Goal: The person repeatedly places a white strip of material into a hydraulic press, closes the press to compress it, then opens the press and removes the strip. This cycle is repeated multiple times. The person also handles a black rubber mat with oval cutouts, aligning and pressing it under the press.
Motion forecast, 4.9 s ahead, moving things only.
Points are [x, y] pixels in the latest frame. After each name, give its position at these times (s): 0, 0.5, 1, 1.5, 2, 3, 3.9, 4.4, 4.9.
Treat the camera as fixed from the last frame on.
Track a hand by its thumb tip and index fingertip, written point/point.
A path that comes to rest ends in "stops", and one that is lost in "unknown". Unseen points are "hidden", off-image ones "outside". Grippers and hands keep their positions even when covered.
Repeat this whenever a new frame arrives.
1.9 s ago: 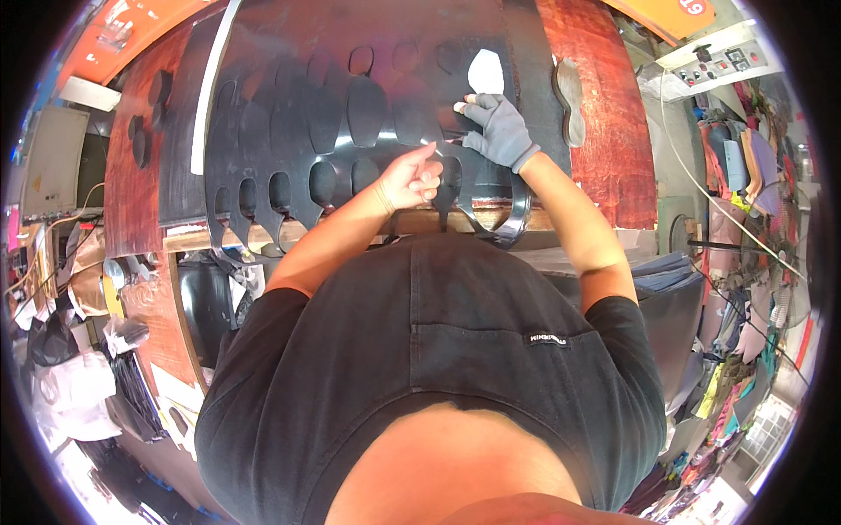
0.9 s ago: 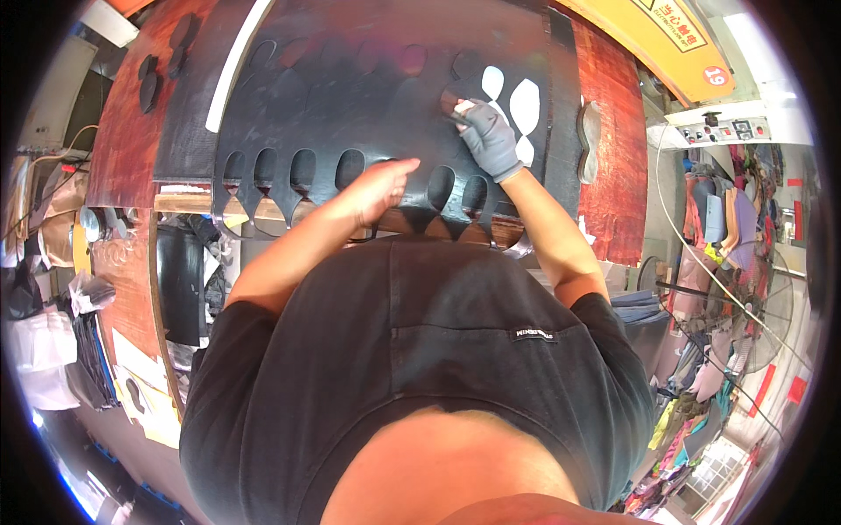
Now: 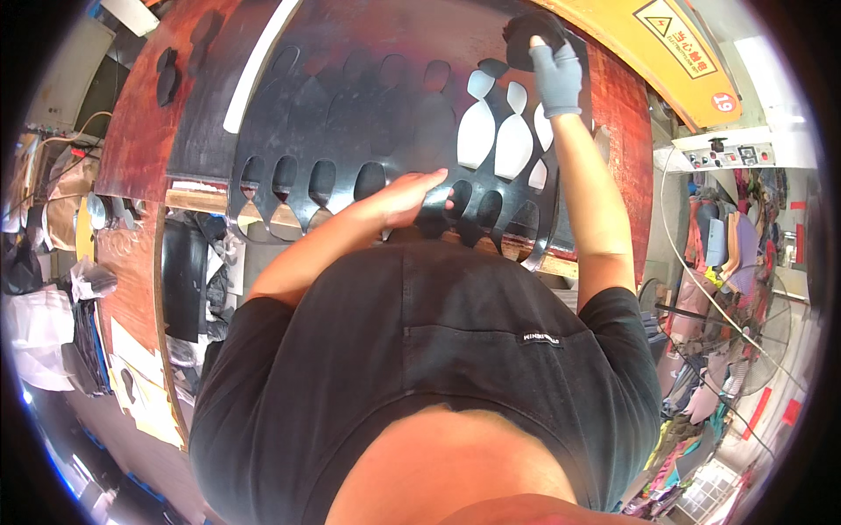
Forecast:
black rubber sheet with cutouts: [388, 125] [386, 125] [390, 126] [387, 121] [371, 131] [350, 126] [361, 125] [365, 123] [373, 114]
stack of black sole-shaped pieces: [528, 43] [576, 34] [434, 118] [476, 43] [391, 109] [383, 95] outside [341, 104] outside
left hand: [443, 169]/[451, 181] [399, 176]/[385, 169] [411, 156]/[426, 170] [408, 153]/[425, 163] [335, 170]/[335, 164] [343, 147]/[376, 141] [346, 150]/[363, 153] [361, 160]/[362, 154] [347, 173]/[350, 160]
right hand: [534, 40]/[538, 43] [589, 25]/[590, 26] [444, 157]/[433, 130] [488, 42]/[500, 46] [402, 120]/[397, 101] [391, 157]/[390, 110] outside [358, 137]/[342, 106] outside

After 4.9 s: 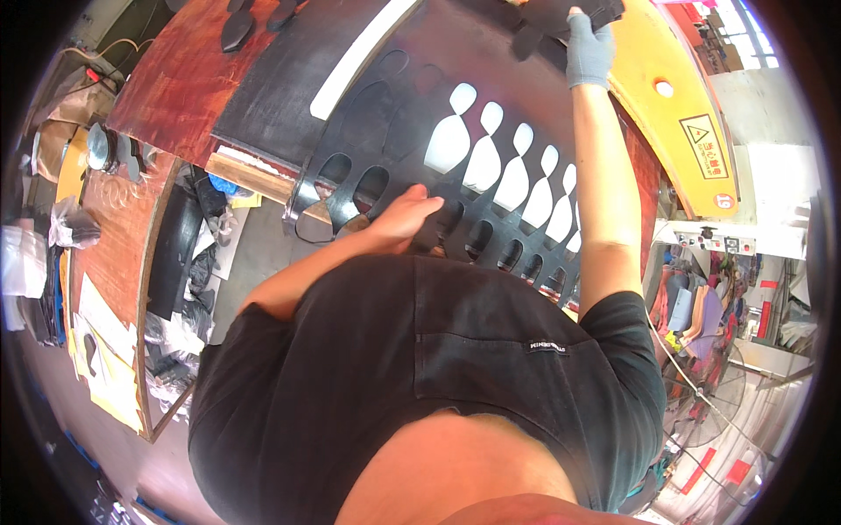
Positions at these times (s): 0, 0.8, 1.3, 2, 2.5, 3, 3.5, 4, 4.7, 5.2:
black rubber sheet with cutouts: [467, 151] [460, 151] [460, 144] [464, 136] [474, 133] stops
stack of black sole-shaped pieces: [561, 18] [412, 107] [509, 3] [371, 90] outside [395, 119] [420, 108] [417, 118] stops
left hand: [431, 200]/[426, 185] [400, 159]/[411, 153] [393, 165]/[399, 164] [339, 117]/[356, 118] [330, 104]/[321, 95] [386, 86]/[405, 86] [394, 71]/[388, 64] [397, 103]/[376, 67] [395, 115]/[381, 70] [390, 114]/[386, 69]
right hand: [572, 13]/[575, 3] [419, 147]/[414, 112] [516, 1]/[517, 5] [375, 130]/[377, 90] outside [451, 126]/[454, 99] [438, 146]/[440, 101] [439, 147]/[435, 109] [434, 144]/[432, 118] [436, 146]/[431, 135]

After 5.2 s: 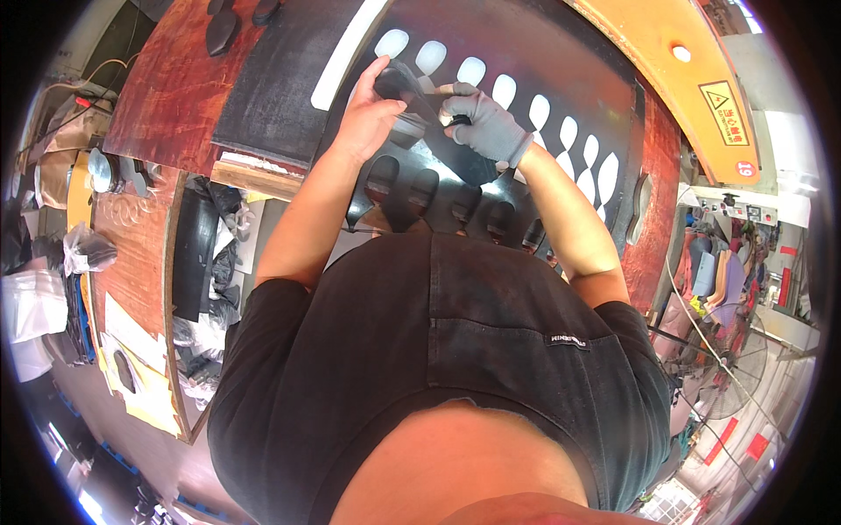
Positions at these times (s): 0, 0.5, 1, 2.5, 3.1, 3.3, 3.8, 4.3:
black rubber sheet with cutouts: [486, 121] [486, 121] [486, 121] [486, 121] [486, 121] [486, 121] [488, 102] [495, 122]
stack of black sole-shaped pieces: [428, 110] [429, 112] [421, 85] [451, 167] [184, 128] [171, 81] stops
left hand: [401, 105]/[391, 57] [390, 110]/[390, 58] [399, 75]/[374, 49] [448, 205]/[446, 150] [179, 110]/[193, 115] [163, 70]/[169, 72] [178, 51]/[161, 52] [330, 113]/[339, 127]
right hand: [452, 133]/[446, 123] [447, 130]/[435, 91] [452, 116]/[436, 77] [473, 201]/[459, 153] [480, 179]/[478, 171] [468, 163]/[471, 157] [588, 199]/[595, 198] [605, 226]/[599, 229]

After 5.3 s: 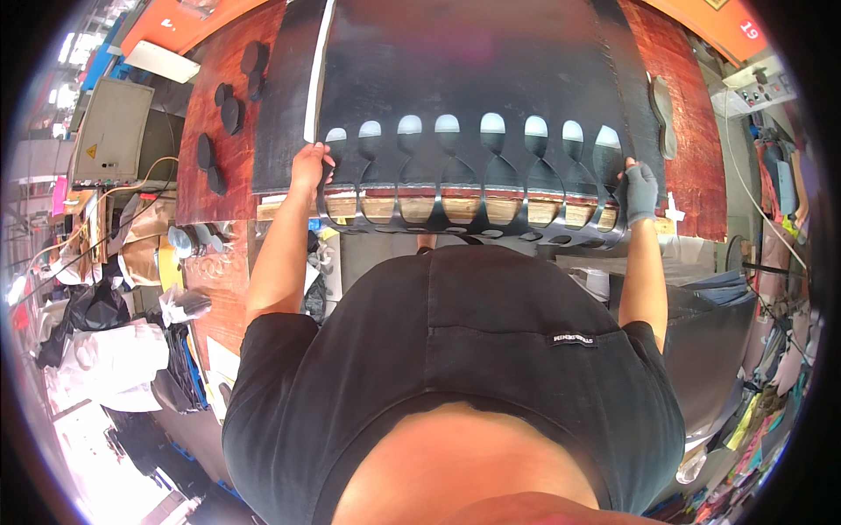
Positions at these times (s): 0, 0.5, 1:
left hand: [320, 138]/[327, 148] [323, 94]/[324, 107] [325, 89]/[316, 103]
right hand: [630, 156]/[625, 167] [617, 93]/[614, 90] [612, 87]/[618, 85]

